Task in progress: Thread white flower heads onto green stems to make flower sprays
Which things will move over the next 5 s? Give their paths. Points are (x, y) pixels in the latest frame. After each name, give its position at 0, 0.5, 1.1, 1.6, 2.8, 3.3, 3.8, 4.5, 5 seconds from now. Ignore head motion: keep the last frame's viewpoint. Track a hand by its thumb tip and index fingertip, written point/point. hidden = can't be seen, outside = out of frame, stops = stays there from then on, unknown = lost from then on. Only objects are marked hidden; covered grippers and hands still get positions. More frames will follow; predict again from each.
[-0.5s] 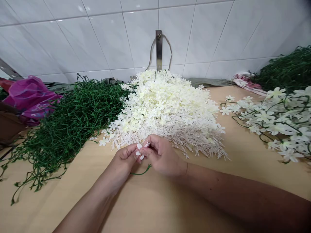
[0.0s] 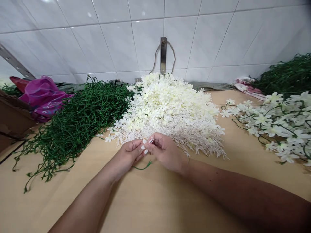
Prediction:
white flower head: (144, 147) (147, 149) (145, 150) (138, 147) (149, 135) (156, 132) hidden hidden hidden
left hand: (151, 146)/(145, 154) (150, 150)/(147, 160) (151, 148)/(143, 158) (141, 152)/(135, 158) (150, 138)/(147, 133) (160, 129)/(157, 137) (135, 127)/(135, 129) (117, 135)/(117, 134) (118, 137)/(118, 136)
right hand: (145, 146)/(148, 148) (148, 146)/(149, 149) (145, 149)/(147, 150) (158, 137)/(160, 135) (165, 134)/(165, 137) (160, 135)/(160, 130) (162, 128)/(163, 131) (160, 134)/(161, 136) (159, 136)/(161, 138)

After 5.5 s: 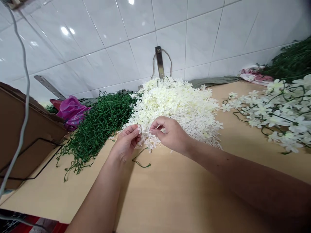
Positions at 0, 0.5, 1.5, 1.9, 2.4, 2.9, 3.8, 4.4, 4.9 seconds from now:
green stem sprig: (135, 160) (135, 160) (135, 160) (143, 154) (142, 148) (129, 127) (139, 160) (141, 161) (144, 159)
white flower head: (139, 129) (151, 131) (150, 133) (148, 151) (151, 146) (155, 138) (151, 138) (150, 141) (152, 140)
left hand: (141, 129)/(139, 128) (150, 132)/(150, 129) (150, 132)/(148, 136) (145, 168)/(147, 168) (140, 166)/(143, 168) (125, 128)/(127, 124) (151, 141)/(151, 145) (153, 144)/(152, 148) (152, 139)/(152, 147)
right hand: (152, 130)/(152, 132) (156, 130)/(155, 132) (154, 133)/(155, 136) (144, 148)/(149, 146) (148, 144)/(154, 142) (152, 135)/(157, 135) (149, 137)/(153, 137) (152, 140)/(154, 142) (153, 138)/(154, 140)

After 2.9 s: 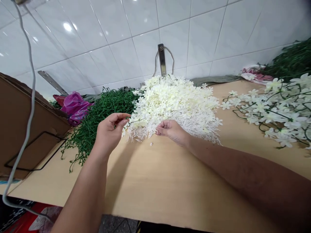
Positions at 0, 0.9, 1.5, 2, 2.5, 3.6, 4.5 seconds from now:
green stem sprig: (132, 122) (140, 148) (142, 150) (144, 149) (144, 150) (144, 151) (142, 144)
left hand: (129, 121)/(131, 119) (153, 135)/(153, 139) (155, 138)/(154, 142) (154, 133)/(154, 141) (155, 137)/(156, 142) (154, 136)/(155, 143) (150, 129)/(149, 137)
right hand: (155, 129)/(159, 130) (151, 130)/(156, 131) (154, 134)/(156, 136) (155, 132)/(156, 134) (156, 134)/(157, 136) (156, 133)/(157, 135) (152, 131)/(157, 132)

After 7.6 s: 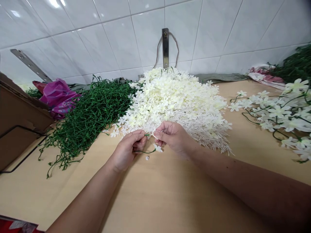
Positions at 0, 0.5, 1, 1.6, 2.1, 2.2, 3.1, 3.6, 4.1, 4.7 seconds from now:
green stem sprig: (144, 151) (145, 153) (149, 155) (149, 155) (150, 158) (150, 157) (148, 157) (148, 157) (150, 156) (151, 161)
left hand: (144, 134)/(140, 145) (147, 133)/(141, 146) (151, 135)/(147, 147) (151, 133)/(147, 147) (153, 137)/(148, 149) (153, 136)/(148, 148) (150, 134)/(146, 147) (150, 135)/(146, 147) (155, 134)/(149, 146) (154, 138)/(147, 147)
right hand: (153, 133)/(157, 135) (152, 134)/(157, 137) (154, 136)/(157, 139) (154, 134)/(157, 138) (154, 138)/(157, 142) (153, 138)/(157, 140) (154, 135)/(159, 137) (154, 136)/(160, 137) (154, 135)/(160, 138) (152, 139)/(157, 140)

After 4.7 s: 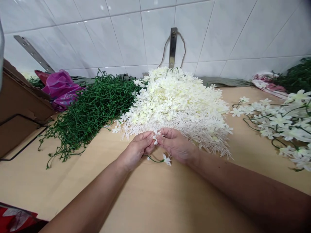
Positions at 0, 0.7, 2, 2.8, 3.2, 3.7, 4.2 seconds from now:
left hand: (157, 137)/(150, 146) (155, 131)/(151, 142) (156, 134)/(148, 146) (161, 135)/(152, 146) (154, 130)/(152, 144) (155, 136)/(152, 144) (156, 136)/(152, 145)

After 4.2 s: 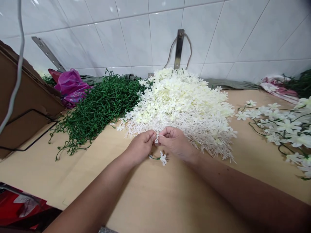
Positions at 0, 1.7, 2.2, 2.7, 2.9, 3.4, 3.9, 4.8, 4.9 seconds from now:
green stem sprig: (153, 157) (149, 142) hidden hidden hidden hidden hidden hidden hidden
white flower head: (157, 138) (151, 128) hidden hidden hidden hidden hidden hidden hidden
white plastic stamen: hidden hidden hidden hidden hidden hidden (170, 115) (163, 128) (164, 127)
left hand: (159, 135)/(155, 144) (145, 125)/(146, 130) unknown
right hand: (158, 141)/(161, 139) (150, 143)/(156, 139) unknown

